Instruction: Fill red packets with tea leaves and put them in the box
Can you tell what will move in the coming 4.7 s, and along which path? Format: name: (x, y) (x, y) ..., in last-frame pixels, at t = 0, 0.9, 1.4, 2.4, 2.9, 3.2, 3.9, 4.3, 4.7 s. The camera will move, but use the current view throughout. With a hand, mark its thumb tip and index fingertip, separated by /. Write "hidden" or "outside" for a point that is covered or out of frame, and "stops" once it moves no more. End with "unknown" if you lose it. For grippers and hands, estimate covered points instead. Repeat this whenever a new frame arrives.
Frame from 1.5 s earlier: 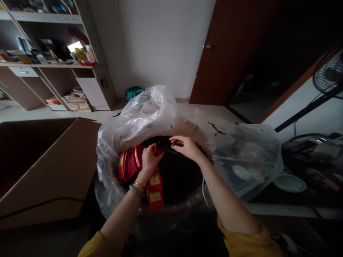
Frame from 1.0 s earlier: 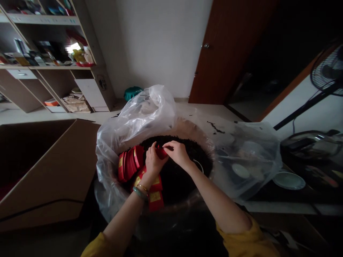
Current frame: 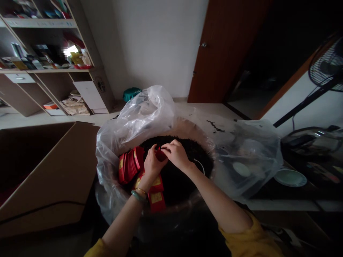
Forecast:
left hand: (165, 157)/(156, 144) (165, 157)/(164, 151) (163, 150)/(162, 151) (170, 158)/(163, 148) (168, 160)/(163, 146) (164, 155)/(162, 145) (159, 157)/(157, 147) (160, 157)/(159, 147) (162, 157)/(160, 147)
right hand: (162, 150)/(160, 147) (161, 153)/(164, 156) (167, 150)/(165, 148) (167, 147)/(163, 141) (164, 152)/(167, 153) (162, 151)/(162, 153) (172, 167)/(162, 154) (172, 162)/(166, 160) (167, 148)/(164, 141)

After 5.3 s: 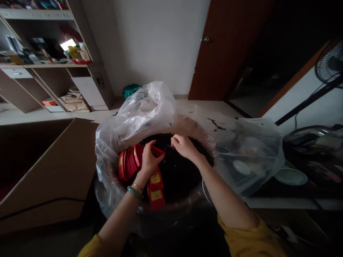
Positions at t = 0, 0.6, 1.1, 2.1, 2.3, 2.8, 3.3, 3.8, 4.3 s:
red tea packet with gold label: (157, 152) (162, 154) (162, 157) (162, 150) (164, 151) (163, 152) (164, 155) (161, 154) (162, 157)
black handheld heat sealer: hidden hidden hidden hidden hidden hidden (177, 148) (177, 146) (168, 147)
left hand: (163, 152)/(156, 141) (161, 147)/(161, 146) (169, 153)/(165, 149) (168, 153)/(165, 150) (169, 156)/(165, 152) (169, 156)/(165, 154) (170, 155)/(167, 151) (168, 155)/(165, 151) (170, 157)/(168, 152)
right hand: (172, 138)/(171, 144) (167, 146)/(164, 143) (162, 147)/(161, 143) (167, 146)/(167, 146) (164, 152)/(165, 151) (162, 152)/(164, 153) (178, 153)/(178, 146) (178, 151)/(179, 146) (168, 155)/(166, 143)

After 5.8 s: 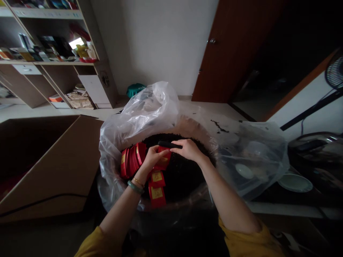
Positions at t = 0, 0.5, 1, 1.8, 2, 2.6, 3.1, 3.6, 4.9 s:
red tea packet with gold label: (163, 158) (160, 157) (163, 162) (148, 170) stops
red tea packet with gold label: hidden hidden hidden hidden hidden (167, 144) (167, 150) (166, 154) (162, 146)
black handheld heat sealer: (170, 145) (178, 138) (179, 142) (180, 149) stops
left hand: (170, 150)/(168, 149) (166, 147)/(163, 145) (163, 147)/(164, 153) (127, 154)/(128, 158) (126, 155)/(126, 159) (160, 150)/(166, 150) (165, 147)/(168, 142) (164, 148)/(169, 144) (156, 144)/(154, 140)
right hand: (170, 150)/(170, 142) (177, 145)/(178, 138) (164, 151)/(164, 151) (158, 159)/(156, 158) (159, 157)/(155, 158) (170, 143)/(169, 132) (171, 142)/(165, 132) (168, 145)/(170, 148) (168, 141)/(160, 145)

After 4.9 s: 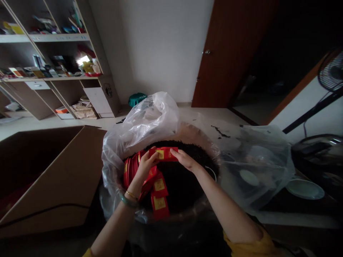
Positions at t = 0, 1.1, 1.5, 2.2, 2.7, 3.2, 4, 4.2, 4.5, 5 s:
red tea packet with gold label: (163, 154) (157, 155) (153, 152) (153, 153) (156, 153) (164, 154) (157, 154) (155, 151) (156, 152) (159, 155)
left hand: (157, 152)/(156, 147) (161, 158)/(156, 150) (158, 156)/(154, 148) (157, 155)/(154, 147) (158, 156)/(154, 147) (168, 159)/(165, 148) (160, 154)/(155, 146) (159, 154)/(155, 146) (161, 155)/(156, 148) (162, 158)/(158, 148)
right hand: (169, 149)/(161, 153) (179, 158)/(176, 157) (156, 157)/(159, 145) (162, 177)/(159, 157) (171, 162)/(166, 159) (170, 151)/(164, 142) unknown

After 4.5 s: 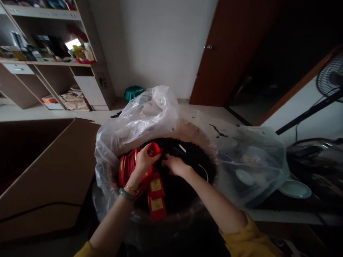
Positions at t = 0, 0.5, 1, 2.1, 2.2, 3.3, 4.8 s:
red tea packet with gold label: (154, 151) (157, 154) (162, 153) (161, 155) (162, 155) (163, 157) (167, 161)
left hand: (159, 154)/(155, 146) (161, 156)/(156, 146) (166, 158)/(162, 147) (165, 160)/(161, 146) (165, 160)/(161, 146) (166, 156)/(165, 150) (176, 157)/(173, 155)
right hand: (171, 171)/(164, 166) (170, 166)/(164, 167) (169, 149)/(165, 143) (169, 149)/(165, 148) (169, 148)/(165, 148) (165, 154)/(165, 156) (182, 157)/(183, 151)

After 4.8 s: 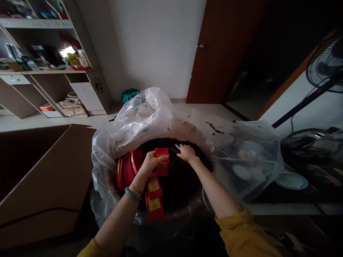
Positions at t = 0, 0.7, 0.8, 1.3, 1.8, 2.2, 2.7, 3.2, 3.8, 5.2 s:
red tea packet with gold label: (161, 161) (162, 166) (162, 166) (162, 166) (161, 166) (161, 165) (158, 165) (155, 173) (153, 186) (153, 186)
black handheld heat sealer: (178, 149) (166, 150) (166, 151) (166, 151) (166, 151) (167, 150) (182, 154) (181, 155) (179, 156) hidden
left hand: (170, 156)/(167, 154) (171, 159)/(168, 157) (171, 159)/(168, 157) (170, 159)/(167, 155) (170, 158)/(167, 156) (168, 155)/(166, 154) (160, 148)/(161, 154) (153, 147)/(156, 157) (114, 165)/(117, 168) (160, 151)/(162, 145)
right hand: (178, 156)/(179, 150) (170, 156)/(165, 150) (170, 155)/(165, 150) (170, 156)/(164, 150) (170, 154)/(165, 150) (170, 154)/(165, 150) (185, 157)/(183, 153) (159, 159)/(160, 161) (154, 171)/(156, 172) (166, 145)/(166, 148)

